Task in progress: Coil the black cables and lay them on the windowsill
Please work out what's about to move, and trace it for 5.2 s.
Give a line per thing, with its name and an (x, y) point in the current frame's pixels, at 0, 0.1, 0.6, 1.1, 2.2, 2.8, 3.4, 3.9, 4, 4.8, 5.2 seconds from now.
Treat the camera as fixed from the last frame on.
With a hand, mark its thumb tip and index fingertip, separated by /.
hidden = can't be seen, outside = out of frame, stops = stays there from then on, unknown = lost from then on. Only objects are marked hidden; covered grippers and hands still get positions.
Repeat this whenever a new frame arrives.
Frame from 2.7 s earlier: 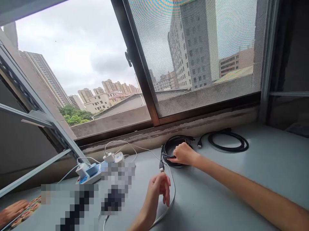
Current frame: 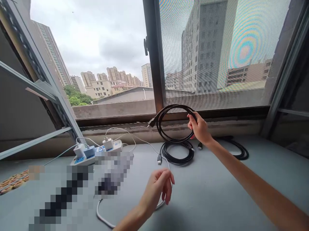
coiled black cable: (176, 123) (172, 132) (166, 152) (160, 158) (180, 149) (176, 149) (173, 151) stops
coiled black cable: (229, 148) (229, 148) (229, 148) (229, 148) (229, 148) (229, 148) (229, 148) (229, 148) (229, 148) (223, 159) (201, 190)
left hand: (170, 171)/(171, 184) (160, 162)/(163, 169) (147, 150)/(153, 153) (153, 159)/(152, 160) (167, 166)/(167, 167) (175, 174)/(175, 178) (166, 174)/(171, 174) (168, 179)/(174, 180) (170, 183)/(177, 184) (173, 182)/(179, 184) (188, 193)/(189, 186)
right hand: (188, 115)/(187, 118) (183, 117)/(181, 121) (174, 136)/(171, 134) (176, 139)/(172, 131) (188, 142)/(189, 141) (185, 143)/(185, 139) (185, 141)/(183, 140) (188, 143)/(187, 139) (189, 144)/(187, 140) (201, 149)/(200, 148) (176, 196)/(173, 178)

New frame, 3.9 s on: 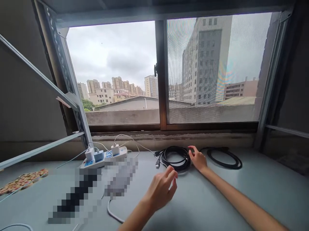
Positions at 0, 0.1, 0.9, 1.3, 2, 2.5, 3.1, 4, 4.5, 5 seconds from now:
coiled black cable: (224, 158) (224, 158) (220, 166) (200, 185) (186, 180) (182, 180) (186, 157) (181, 168) (178, 172) (179, 171)
left hand: (172, 180)/(177, 181) (174, 183)/(180, 184) (177, 183)/(181, 186) (190, 191)/(191, 187) (170, 167)/(175, 173) (166, 161)/(172, 170) (155, 157)/(156, 169) (162, 174)/(161, 168) (176, 184)/(170, 172) (180, 182)/(173, 171)
right hand: (189, 151)/(188, 148) (190, 152)/(188, 149) (201, 156)/(200, 155) (180, 191)/(177, 177) (183, 196)/(174, 182) (183, 207)/(172, 205) (224, 144)/(211, 142) (193, 173)/(190, 155) (182, 199)/(178, 170) (182, 196)/(178, 169)

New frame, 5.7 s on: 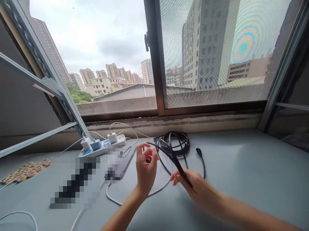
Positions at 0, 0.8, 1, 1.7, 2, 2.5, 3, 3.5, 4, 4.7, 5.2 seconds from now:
coiled black cable: (175, 160) (181, 172) (181, 173) (184, 174) (179, 165) (193, 160) (180, 158) (178, 161) (189, 158) (181, 160) (179, 158)
left hand: (155, 148)/(151, 148) (177, 164)/(174, 149) (178, 164)/(173, 178) (163, 149)/(168, 167) (158, 148)/(156, 171) (178, 157)/(183, 176) (162, 148)/(154, 170) (163, 150)/(153, 171) (179, 160)/(191, 174) (174, 154)/(181, 165) (165, 149)/(168, 150)
right hand: (177, 175)/(175, 185) (188, 177)/(177, 172) (188, 179)/(177, 175) (193, 176)/(187, 176) (191, 169)/(189, 176) (210, 176)/(200, 190) (191, 146)/(192, 134) (189, 144)/(190, 153) (209, 153)/(213, 179) (198, 163)/(196, 189) (184, 153)/(191, 132)

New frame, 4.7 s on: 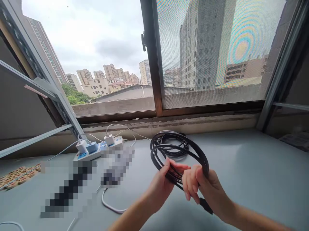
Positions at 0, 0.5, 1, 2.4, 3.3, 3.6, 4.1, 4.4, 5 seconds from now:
coiled black cable: (180, 164) (177, 160) (187, 180) (186, 183) (183, 180) (189, 190) (182, 169) (177, 145) (173, 143)
left hand: (172, 157)/(180, 168) (163, 152)/(167, 152) (174, 160)/(174, 157) (174, 158)/(177, 161) (169, 155)/(168, 160) (176, 163)/(177, 161) (170, 159)/(169, 162) (158, 140)/(159, 136) (158, 141)/(159, 137)
right hand: (198, 167)/(196, 195) (183, 155)/(190, 133) (185, 155)/(179, 150) (182, 158)/(182, 160) (180, 159)/(180, 146) (181, 159)/(177, 156) (186, 154)/(183, 147) (185, 137)/(182, 133) (185, 134)/(184, 132)

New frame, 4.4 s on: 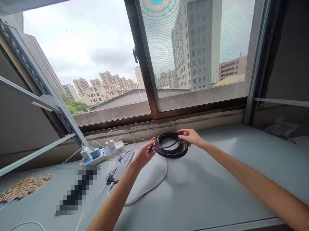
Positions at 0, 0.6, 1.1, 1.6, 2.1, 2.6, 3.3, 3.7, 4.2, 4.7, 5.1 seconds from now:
left hand: (154, 141)/(156, 138) (155, 142)/(156, 139) (156, 143)/(158, 145) (158, 143)/(157, 141) (174, 155)/(174, 146) (170, 152)/(172, 152) (169, 155)/(171, 147) (161, 146)/(157, 147) (157, 145)/(158, 142) (149, 147)/(150, 148) (150, 151)/(153, 151)
right hand: (178, 137)/(176, 133) (179, 134)/(179, 132) (178, 137)/(178, 141) (176, 131)/(179, 138) (174, 134)/(174, 133) (176, 151)/(172, 150) (176, 142)/(178, 137) (176, 143)/(182, 145) (175, 137)/(177, 138) (183, 136)/(184, 141) (184, 140)/(185, 142)

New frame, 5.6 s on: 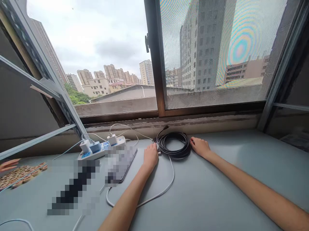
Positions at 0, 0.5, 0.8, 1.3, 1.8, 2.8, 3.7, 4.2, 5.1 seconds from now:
coiled black cable: (174, 146) (174, 146) (174, 146) (173, 146) (177, 144) (196, 143) (202, 144) (220, 143) (224, 142)
coiled black cable: (174, 144) (174, 144) (174, 144) (173, 143) (177, 142) (196, 141) (202, 141) (220, 141) (224, 140)
thin coiled black cable: (174, 149) (174, 149) (174, 149) (174, 148) (178, 147) (196, 146) (203, 146) (220, 146) (225, 144)
left hand: (154, 149)/(157, 149) (154, 150)/(157, 150) (155, 152)/(158, 150) (157, 150)/(158, 150) (177, 156)/(171, 152) (192, 167)/(191, 168) (199, 184)/(195, 184) (199, 183)/(195, 183) (184, 163)/(184, 168)
right hand: (191, 141)/(191, 143) (191, 141)/(191, 143) (192, 135)/(190, 138) (180, 140)/(185, 142) (187, 137)/(189, 139) (184, 138)/(183, 129) (184, 142)/(183, 137) (198, 138)/(201, 133) (204, 137)/(208, 132)

